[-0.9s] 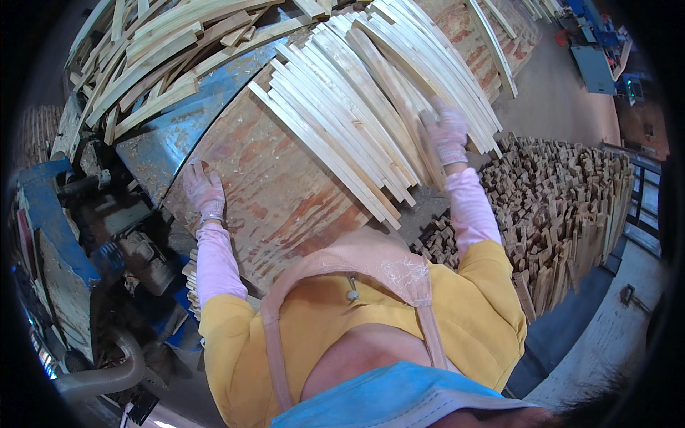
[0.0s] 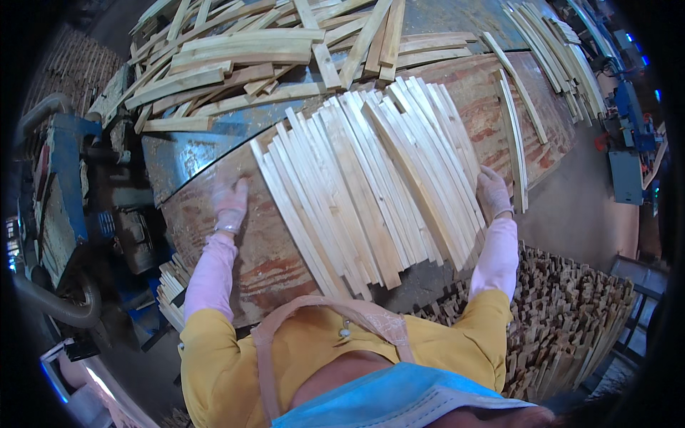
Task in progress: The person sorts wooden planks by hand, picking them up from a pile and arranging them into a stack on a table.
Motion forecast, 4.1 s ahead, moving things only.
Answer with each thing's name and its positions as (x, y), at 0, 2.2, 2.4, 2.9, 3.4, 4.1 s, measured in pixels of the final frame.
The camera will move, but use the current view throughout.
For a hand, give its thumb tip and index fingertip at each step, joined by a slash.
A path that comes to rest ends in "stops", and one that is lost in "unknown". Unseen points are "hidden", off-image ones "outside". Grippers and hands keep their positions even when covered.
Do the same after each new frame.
light wooden plank: hidden (294, 194) (285, 202) (284, 189) (252, 199) (329, 194)
light wooden plank: hidden (317, 144) (341, 173) (364, 191) (364, 191) hidden
left hand: (245, 177)/(232, 164) (297, 246)/(317, 244) (289, 251)/(303, 246) (296, 261)/(298, 251) (280, 266)/(283, 258) (350, 284)/(346, 266)
right hand: (481, 177)/(480, 170) (307, 196)/(314, 187) (353, 213)/(360, 200) (416, 223)/(432, 206) (383, 220)/(398, 201) (342, 234)/(366, 202)

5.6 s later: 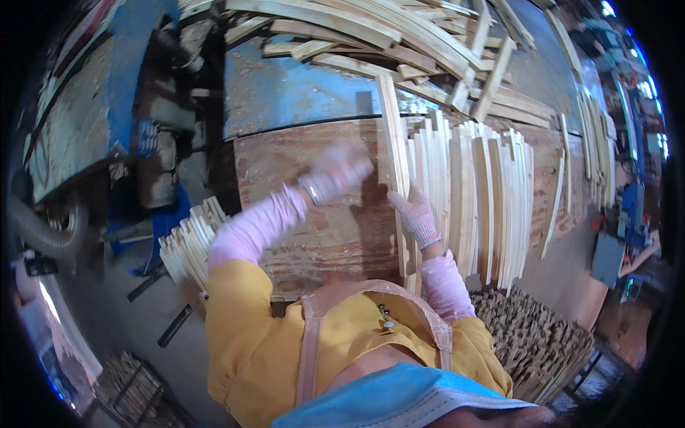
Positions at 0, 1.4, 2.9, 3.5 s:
long pale wooden plank: (399, 177) (534, 175) hidden hidden
flat pale wooden plank: (492, 79) (492, 79) (522, 198) hidden
pale wooden plank with knot: (473, 56) (473, 56) (473, 51) (533, 166)
wide pale wooden plank: (326, 15) (326, 15) (326, 15) (420, 32)
left hand: (371, 165)/(361, 150) (504, 152)/(516, 141) (458, 100)/(458, 76) (437, 58)/(443, 46)
right hand: (390, 195)/(399, 179) (527, 185)/(523, 182) (529, 215)/(531, 211) (514, 193)/(511, 186)

